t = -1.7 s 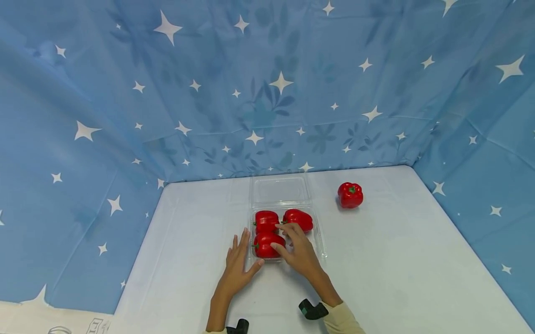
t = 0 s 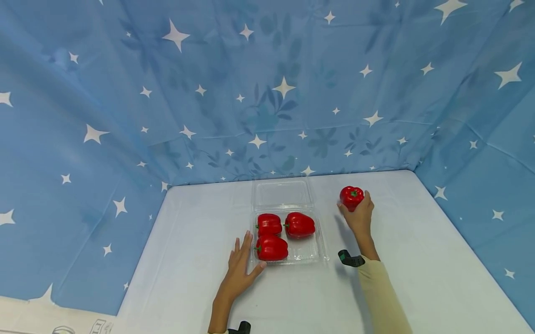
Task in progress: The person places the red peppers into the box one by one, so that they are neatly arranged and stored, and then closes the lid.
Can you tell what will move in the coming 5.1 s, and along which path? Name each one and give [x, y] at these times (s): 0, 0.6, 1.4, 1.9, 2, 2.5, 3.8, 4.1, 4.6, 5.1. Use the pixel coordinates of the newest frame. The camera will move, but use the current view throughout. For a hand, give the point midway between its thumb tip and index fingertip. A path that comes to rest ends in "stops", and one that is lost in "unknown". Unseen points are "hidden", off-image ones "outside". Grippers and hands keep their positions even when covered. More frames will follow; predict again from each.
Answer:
red bell pepper: [352, 198] [354, 198] [357, 198] [350, 200] [349, 200] [335, 206] [309, 238] [308, 243] stops
right hand: [358, 199] [360, 200] [366, 199] [359, 199] [357, 198] [345, 205] [312, 239] [309, 244] [307, 245] [305, 246]

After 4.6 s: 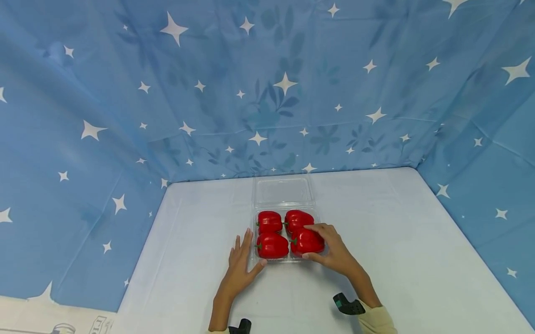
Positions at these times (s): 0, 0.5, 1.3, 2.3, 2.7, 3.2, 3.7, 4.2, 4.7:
right hand: [308, 244] [306, 245] [306, 244] [312, 234] [321, 220] [328, 195] [322, 193] [322, 187] [326, 186]

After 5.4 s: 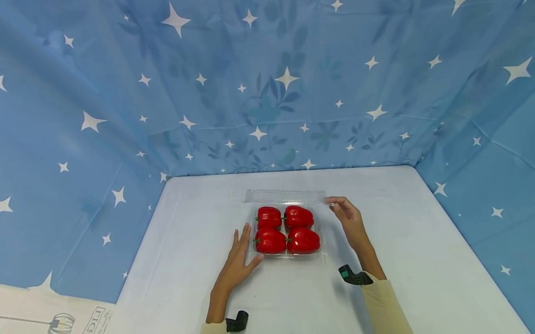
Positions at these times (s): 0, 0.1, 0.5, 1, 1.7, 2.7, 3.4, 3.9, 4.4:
clear plastic hinged box lid: [285, 196] [285, 200] [286, 217] [286, 226] stops
left hand: [259, 241] [257, 241] [245, 234] [252, 238] [253, 242] [256, 257] stops
right hand: [335, 204] [336, 209] [334, 229] [331, 242] [333, 245] [329, 255] [328, 242] stops

